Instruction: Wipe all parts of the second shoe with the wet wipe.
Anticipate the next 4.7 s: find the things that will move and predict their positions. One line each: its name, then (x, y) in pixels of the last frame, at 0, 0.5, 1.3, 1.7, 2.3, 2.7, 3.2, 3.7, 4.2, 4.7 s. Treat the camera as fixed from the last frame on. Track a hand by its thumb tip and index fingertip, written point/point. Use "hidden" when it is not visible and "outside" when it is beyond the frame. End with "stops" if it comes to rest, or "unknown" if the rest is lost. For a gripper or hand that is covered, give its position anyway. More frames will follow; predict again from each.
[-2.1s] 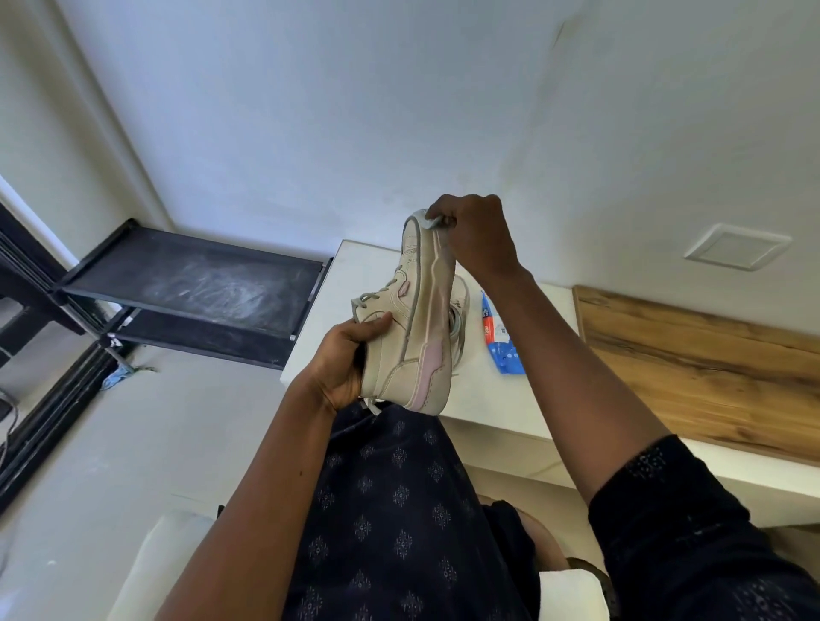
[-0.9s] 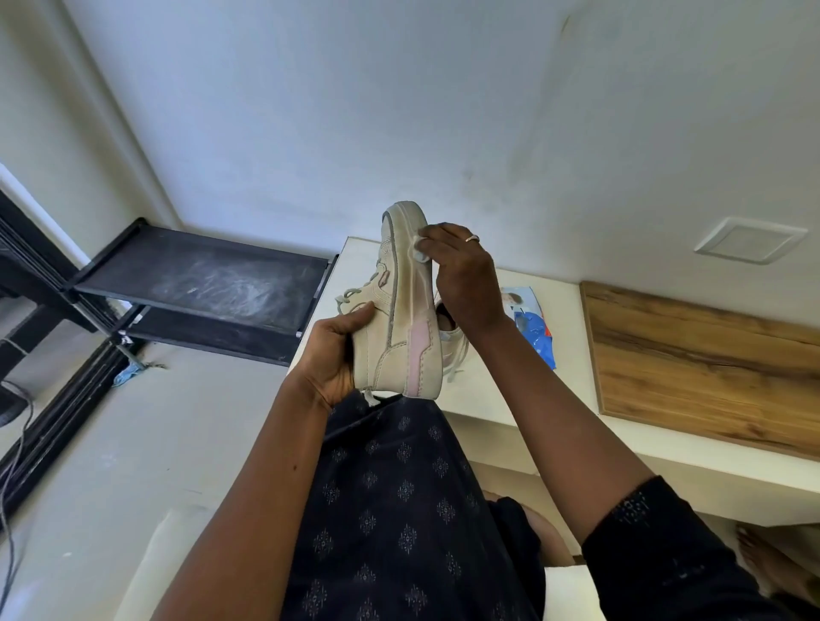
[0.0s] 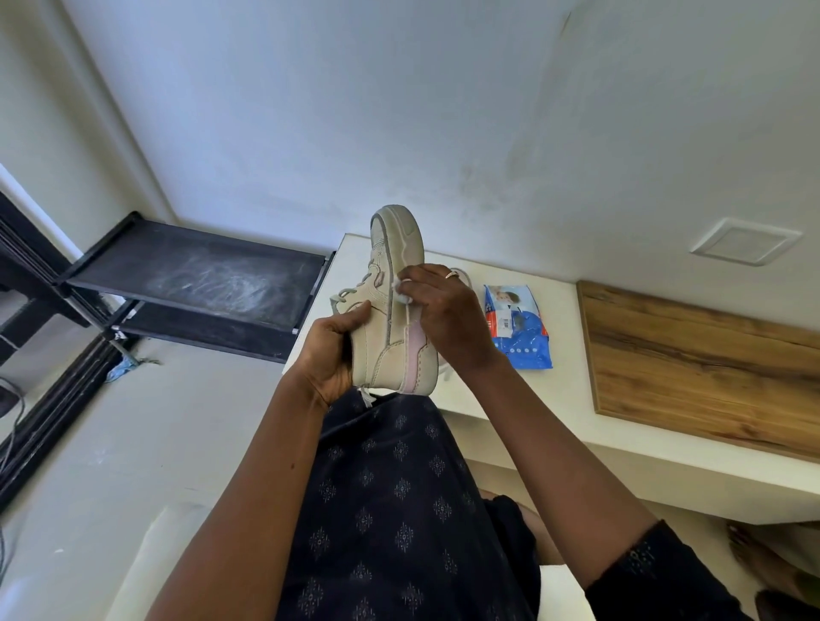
beige sneaker with pink trim: (391, 307) (382, 303) (388, 304) (363, 295) (359, 289) (353, 293) stops
crumpled white wet wipe: (402, 292) (386, 344) (406, 281) (381, 336) (394, 319) (390, 322) (384, 326) (385, 307) (385, 293) hidden
left hand: (374, 308)/(397, 295) (363, 304)/(392, 302) (368, 303)/(387, 297) (343, 295)/(370, 292) (348, 288)/(386, 290) (330, 280)/(379, 287) (345, 280)/(375, 283) (375, 311)/(381, 293) (375, 309)/(380, 301) (370, 317)/(369, 307)
right hand: (417, 287)/(400, 284) (403, 345)/(391, 347) (421, 294)/(404, 278) (405, 337)/(385, 335) (407, 327)/(389, 312) (408, 338)/(386, 332) (406, 336)/(382, 319) (395, 314)/(381, 292) (401, 322)/(390, 304) (408, 330)/(390, 307)

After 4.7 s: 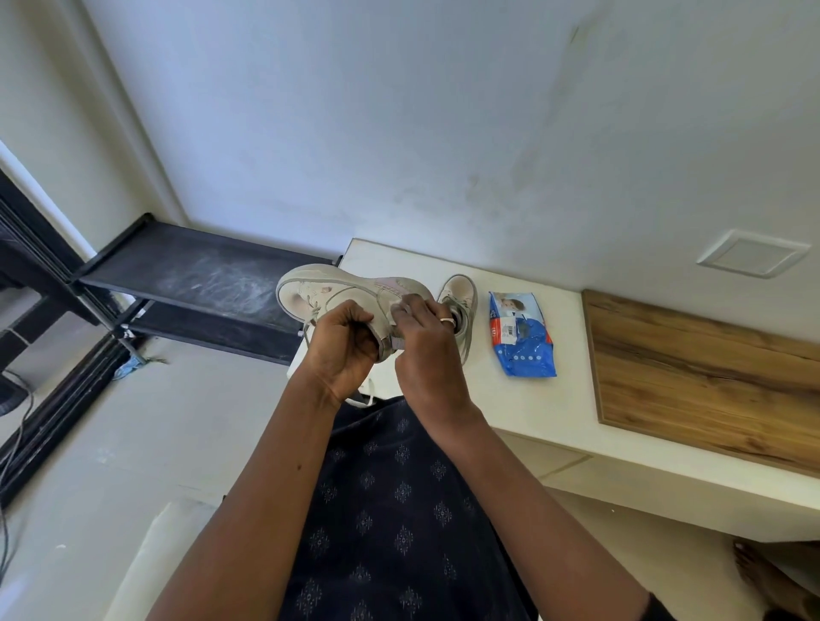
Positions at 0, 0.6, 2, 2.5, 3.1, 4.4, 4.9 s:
crumpled white wet wipe: hidden hidden (385, 294) (381, 313) (369, 281) (374, 281) (381, 310)
left hand: (375, 320)/(374, 310) (367, 323)/(377, 314) (377, 326)/(389, 319) (350, 310)/(370, 291) (357, 309)/(377, 303) (311, 277)/(355, 256) (301, 278)/(342, 255)
right hand: (412, 333)/(394, 311) (411, 334)/(390, 300) (406, 312)/(387, 294) (414, 323)/(391, 303) (383, 286)/(368, 279) (402, 294)/(385, 269) (409, 309)/(391, 300)

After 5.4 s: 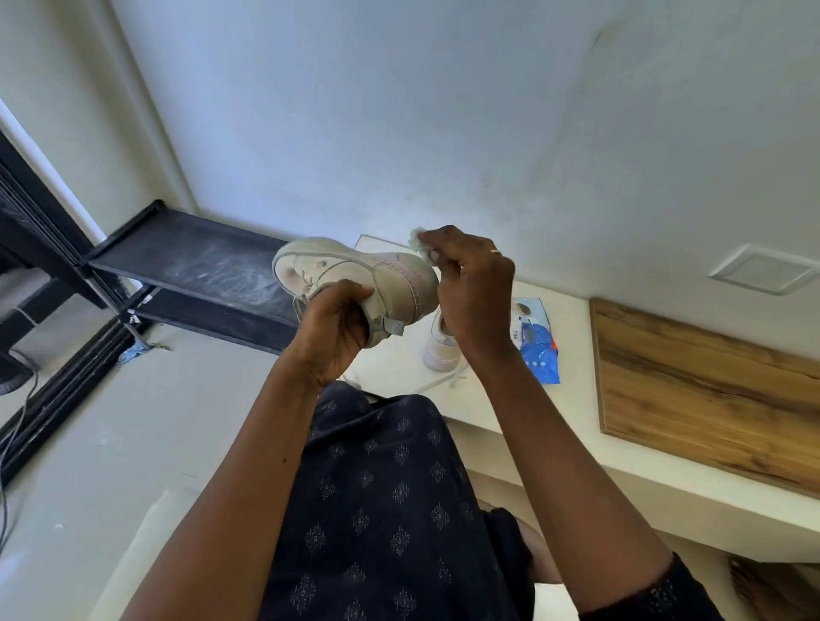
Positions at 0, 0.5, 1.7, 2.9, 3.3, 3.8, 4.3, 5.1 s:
beige sneaker with pink trim: (361, 282) (358, 268) (357, 278) (373, 295) (365, 291) (374, 298) (369, 304) (369, 287)
crumpled white wet wipe: (420, 242) (395, 258) (403, 283) (401, 265) (396, 280) (399, 254) (397, 298) (370, 293)
left hand: (375, 290)/(382, 290) (392, 325)/(392, 316) (373, 312)/(370, 311) (359, 283)/(384, 266) (344, 263)/(365, 256) (373, 269)/(394, 262) (314, 241)/(381, 254) (287, 250)/(402, 263)
right hand: (434, 240)/(420, 234) (403, 249)/(382, 247) (419, 288)/(407, 276) (434, 287)/(412, 259) (414, 299)/(405, 276) (416, 261)/(405, 241) (407, 305)/(402, 285) (393, 294)/(377, 284)

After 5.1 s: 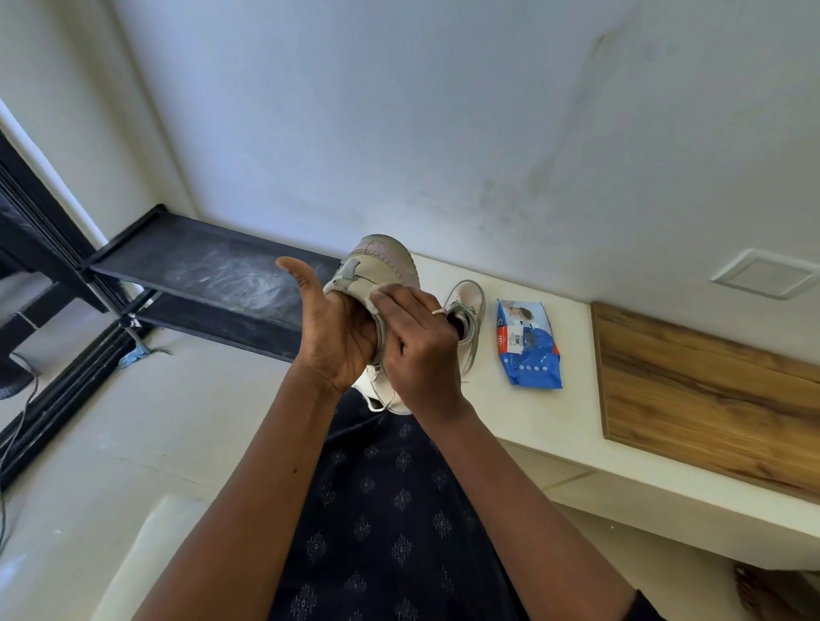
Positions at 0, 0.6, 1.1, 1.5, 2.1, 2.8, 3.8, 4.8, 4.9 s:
beige sneaker with pink trim: (372, 292) (370, 293) (365, 291) (369, 269) (358, 276) (356, 282) (376, 299) (387, 311) (389, 307)
crumpled white wet wipe: (373, 298) (380, 298) (385, 306) (351, 289) (357, 297) (378, 296) (380, 266) (393, 296) (394, 298)
left hand: (290, 255)/(405, 268) (289, 258)/(403, 260) (277, 259)/(392, 254) (290, 264)/(388, 289) (277, 270)/(378, 275) (275, 278)/(370, 258) (319, 283)/(401, 268) (365, 289)/(405, 263) (351, 289)/(402, 262)
right hand: (396, 299)/(379, 289) (401, 303)/(386, 288) (403, 313)/(388, 295) (377, 309)/(358, 278) (385, 327)/(366, 287) (386, 324)/(376, 288) (394, 285)/(376, 281) (398, 284)/(369, 282) (393, 278)/(372, 279)

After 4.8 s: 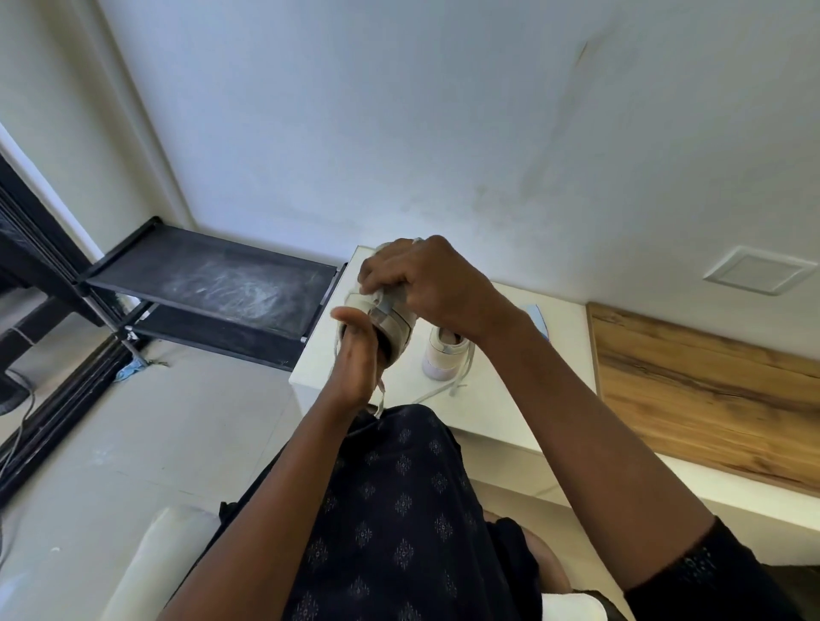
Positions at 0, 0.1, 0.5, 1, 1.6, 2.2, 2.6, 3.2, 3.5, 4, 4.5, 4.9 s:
beige sneaker with pink trim: (383, 315) (385, 312) (371, 305) (371, 308) (358, 297) (363, 283) (363, 301) (369, 250) (363, 279) (340, 305) (352, 303) (361, 301)
crumpled white wet wipe: (388, 300) (389, 303) (394, 313) (390, 263) (384, 288) (345, 304) (387, 310) (375, 259) (345, 276) (338, 312) (358, 319) (338, 336)
left hand: (360, 294)/(399, 268) (347, 294)/(397, 267) (282, 277)/(374, 266) (291, 280)/(377, 265) (297, 275)/(375, 268) (297, 286)/(389, 289) (300, 278)/(394, 275) (302, 230)/(379, 239) (281, 272)/(345, 269) (249, 310)/(309, 288) (260, 312)/(306, 288) (274, 308)/(310, 289)
right hand: (393, 288)/(364, 288) (388, 283)/(367, 284) (412, 319)/(398, 309) (402, 276)/(394, 256) (395, 301)/(385, 272) (366, 306)/(350, 292) (405, 316)/(393, 296) (386, 296)/(372, 257) (357, 303)/(342, 280) (357, 342)/(334, 310) (378, 342)/(357, 314) (365, 332)/(344, 332)

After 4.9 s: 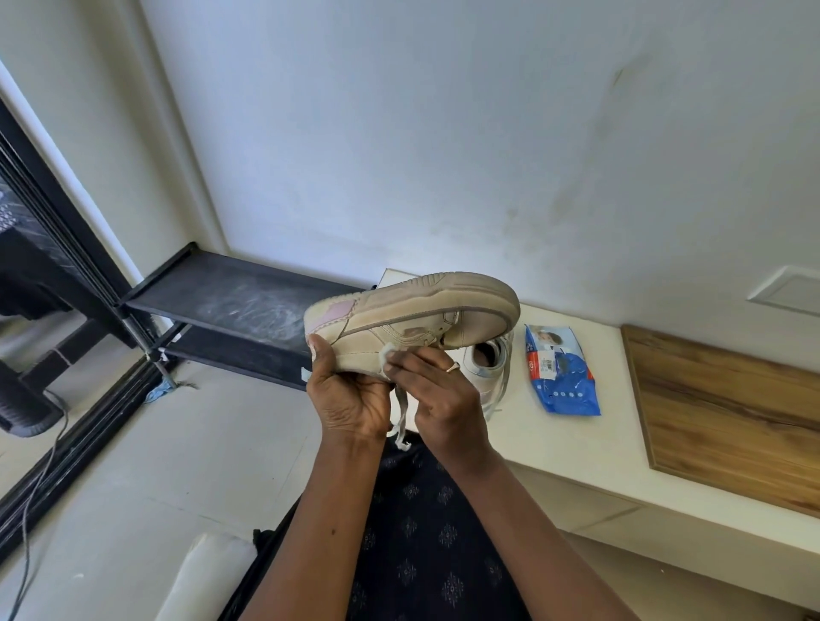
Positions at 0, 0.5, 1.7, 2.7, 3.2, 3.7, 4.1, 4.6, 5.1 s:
beige sneaker with pink trim: (407, 321) (416, 323) (426, 327) (440, 326) (429, 334) (416, 335) (414, 338) (419, 337) (448, 342)
crumpled white wet wipe: (389, 356) (414, 344) (464, 327) (400, 313) (463, 309) (430, 318) (407, 297) (453, 296) (366, 293)
left hand: (322, 328)/(356, 309) (328, 314)/(368, 302) (339, 328)/(397, 304) (340, 331)/(409, 314) (336, 334)/(402, 302) (321, 339)/(389, 304) (330, 339)/(395, 305) (325, 338)/(390, 302) (341, 337)/(409, 314)
right hand: (419, 352)/(393, 353) (434, 355)/(413, 340) (481, 363)/(461, 326) (401, 331)/(397, 318) (474, 350)/(454, 317) (451, 357)/(429, 316) (431, 324)/(403, 297) (473, 322)/(449, 297) (324, 341)/(356, 306)

